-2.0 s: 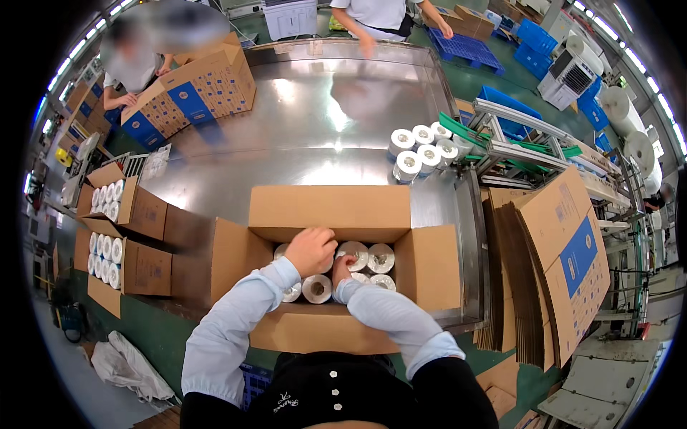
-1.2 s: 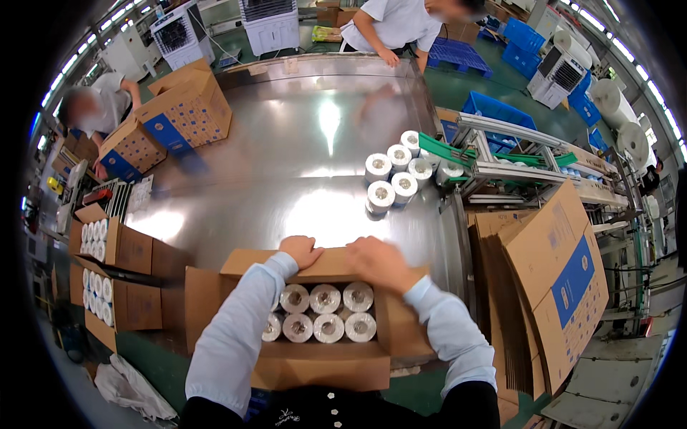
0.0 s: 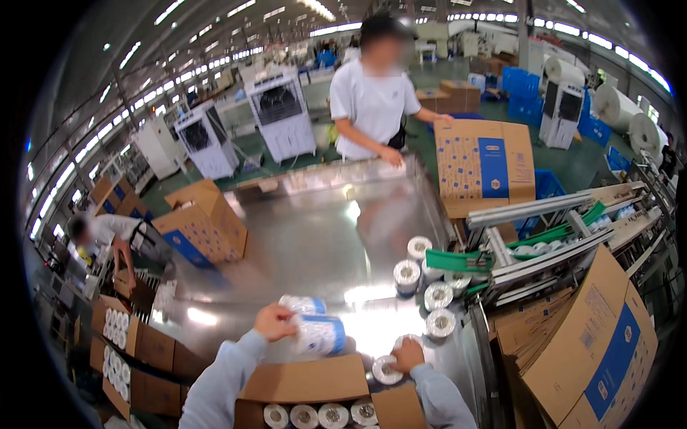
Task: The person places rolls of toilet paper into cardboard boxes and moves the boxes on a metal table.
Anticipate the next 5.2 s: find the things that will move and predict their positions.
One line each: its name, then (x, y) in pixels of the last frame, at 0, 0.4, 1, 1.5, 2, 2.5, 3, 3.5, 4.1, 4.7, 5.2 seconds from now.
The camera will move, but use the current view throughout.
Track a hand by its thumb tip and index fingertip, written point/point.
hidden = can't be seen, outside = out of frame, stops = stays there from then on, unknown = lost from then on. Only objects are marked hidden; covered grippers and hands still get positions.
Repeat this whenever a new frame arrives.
pair of wrapped toilet rolls: (311, 327) (251, 426) (266, 415) stops
pair of wrapped toilet rolls: (396, 359) (409, 362) (362, 417) stops
left hand: (293, 332)/(291, 318) (240, 408)/(253, 407) outside/(279, 423) stops
right hand: (386, 366)/(392, 354) (425, 354)/(418, 342) (344, 417)/(334, 399) unknown

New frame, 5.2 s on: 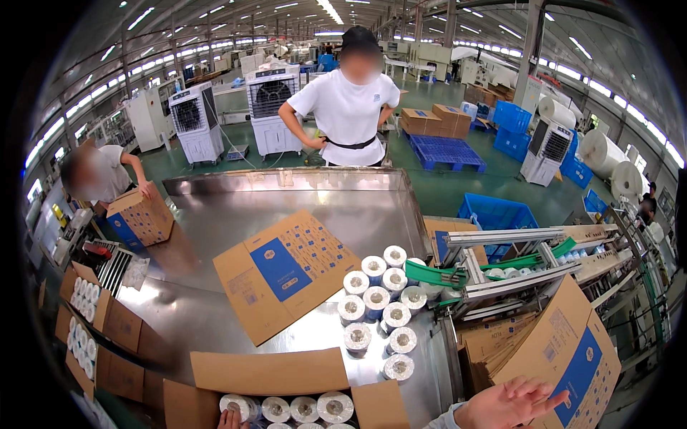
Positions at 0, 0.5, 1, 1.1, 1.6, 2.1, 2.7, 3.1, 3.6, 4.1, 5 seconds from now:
pair of wrapped toilet rolls: (354, 324) (354, 324) (354, 324) (353, 324) (352, 331) (285, 343) (262, 428) stops
pair of wrapped toilet rolls: (400, 355) (400, 355) (397, 361) (398, 363) (401, 362) (428, 342) outside stops
pair of wrapped toilet rolls: hidden hidden hidden hidden hidden hidden hidden (366, 316) (367, 318) (297, 332) (213, 423)
pair of wrapped toilet rolls: hidden hidden hidden hidden hidden hidden hidden hidden (413, 323) (402, 360) (326, 423)
left hand: outside/(241, 422) outside/(256, 426) (355, 335)/(366, 320) (354, 341)/(365, 329) (355, 339)/(354, 331) (273, 337)/(277, 324) outside (330, 348)/(332, 330) (369, 332)/(368, 323) (279, 324)/(284, 316) (316, 348)/(320, 331)
right hand: outside/(568, 393) (450, 335)/(457, 324) (395, 374)/(391, 365) (396, 375)/(391, 364) (397, 371)/(395, 363) (434, 362)/(438, 344) outside (394, 333)/(394, 321) (412, 328)/(409, 324) (413, 363)/(420, 354) (404, 321)/(404, 313)

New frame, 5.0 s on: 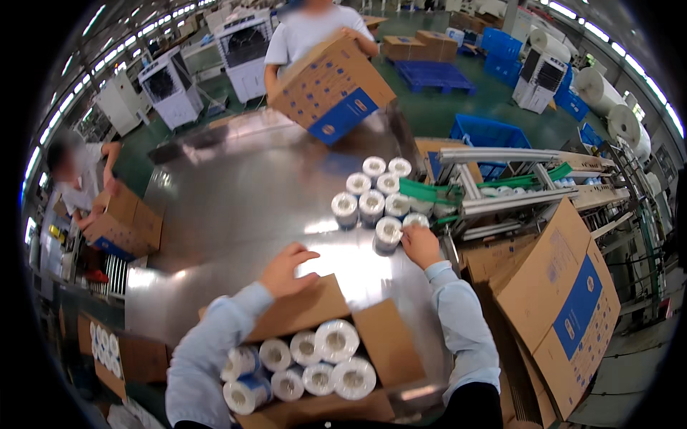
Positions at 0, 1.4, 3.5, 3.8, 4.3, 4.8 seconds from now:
brown cardboard box with blue print: (306, 359) (306, 359) (306, 359) (287, 355) (232, 326) (142, 263)
pair of wrapped toilet rolls: hidden (357, 227) (259, 371) (260, 375) hidden hidden
pair of wrapped toilet rolls: (401, 231) (404, 257) (297, 366) (298, 368) hidden hidden
left hand: (315, 276)/(317, 258) (368, 228)/(358, 221) (279, 402)/(265, 372) (284, 419)/(270, 398) (207, 378)/(187, 359) (244, 395)/(233, 373)
right hand: (401, 240)/(400, 232) (395, 259)/(400, 250) (302, 388)/(285, 372) (357, 349)/(359, 325) (272, 353)/(285, 337) (396, 301)/(407, 278)

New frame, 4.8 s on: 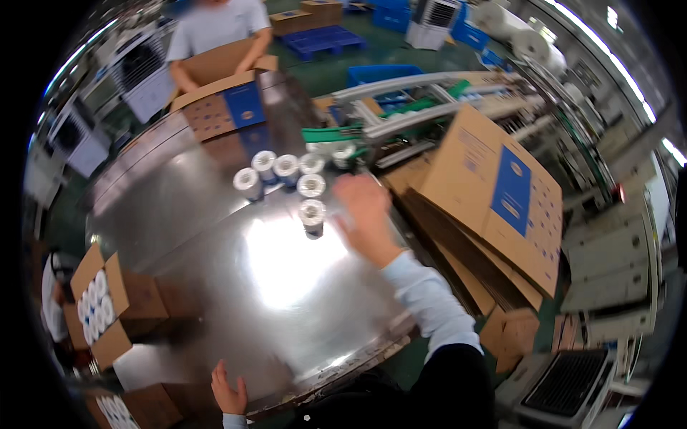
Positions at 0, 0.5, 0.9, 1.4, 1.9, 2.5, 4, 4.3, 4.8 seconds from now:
brown cardboard box with blue print: (496, 191) (491, 208) (300, 377) (230, 351) (263, 340) (262, 354) (273, 334) (286, 335) (294, 349)
left hand: (243, 383)/(223, 363) (255, 379)/(237, 356) outside (189, 393)/(204, 404) (270, 387)/(256, 390) (232, 409)/(223, 400) (210, 382)/(200, 369) (232, 378)/(229, 368) (263, 324)/(246, 320)
right hand: (336, 219)/(338, 193) (463, 267)/(473, 247) (327, 426)/(329, 399) (233, 360)/(199, 329) (347, 388)/(345, 360) (351, 268)/(338, 270) (382, 294)/(378, 287) (367, 291)/(368, 269) (341, 395)/(314, 385)

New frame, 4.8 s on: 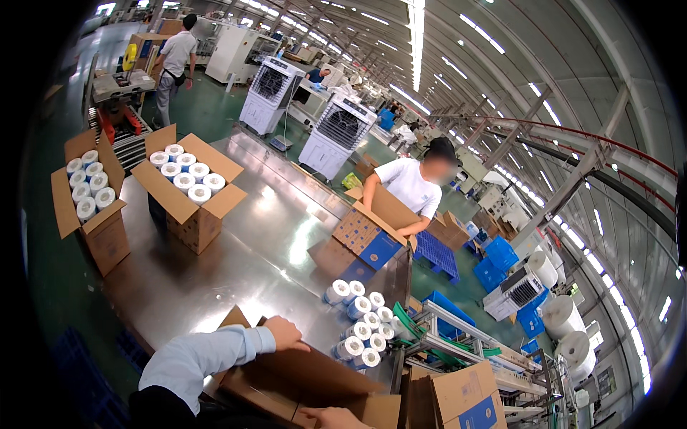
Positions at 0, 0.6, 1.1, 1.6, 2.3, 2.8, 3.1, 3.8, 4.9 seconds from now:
brown cardboard box with blue print: (306, 381) (309, 355) (296, 355) (292, 375) (266, 369) (272, 367) stops
left hand: (307, 353)/(287, 340) (306, 312)/(285, 303) (299, 313)/(275, 302) (287, 361)/(285, 340) (281, 363)/(282, 343) stops
right hand: (310, 426)/(301, 406) (295, 424)/(296, 407) (276, 406)/(279, 396) (353, 383)/(356, 374) (323, 361)/(327, 360) (326, 362)/(329, 359) stops

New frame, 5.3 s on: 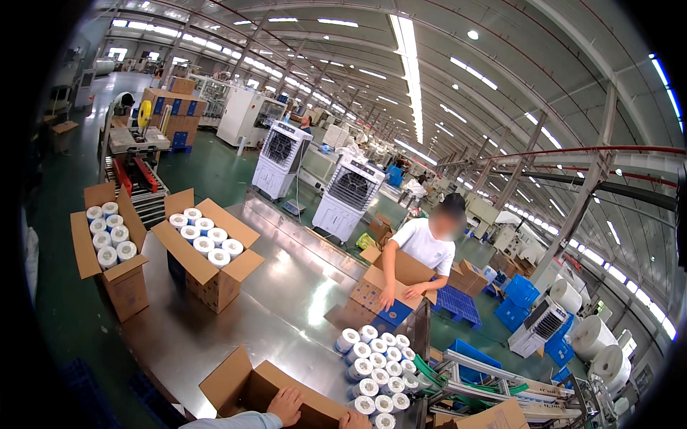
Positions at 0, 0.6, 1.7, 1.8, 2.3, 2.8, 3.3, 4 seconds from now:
brown cardboard box with blue print: (284, 400) (284, 400) (284, 400) (284, 400) (309, 424) (325, 416) stops
pair of wrapped toilet rolls: hidden hidden (364, 396) (364, 396) (364, 396) (364, 396) (362, 401) (370, 382)
pair of wrapped toilet rolls: hidden hidden (386, 418) (386, 418) (386, 418) (381, 424) (384, 424) (425, 396)
left hand: (298, 412)/(304, 397) (300, 411)/(305, 395) (298, 411)/(303, 395) (297, 411)/(303, 395) (311, 402)/(299, 396) (350, 415)/(355, 406) (364, 410)/(367, 400) (361, 381)/(355, 375)
right hand: (345, 414)/(349, 414) (347, 415)/(351, 412) (347, 415)/(350, 412) (346, 415)/(350, 412) (361, 405)/(363, 410) (380, 427)/(378, 420) (382, 428)/(380, 423) (434, 403)/(435, 398)

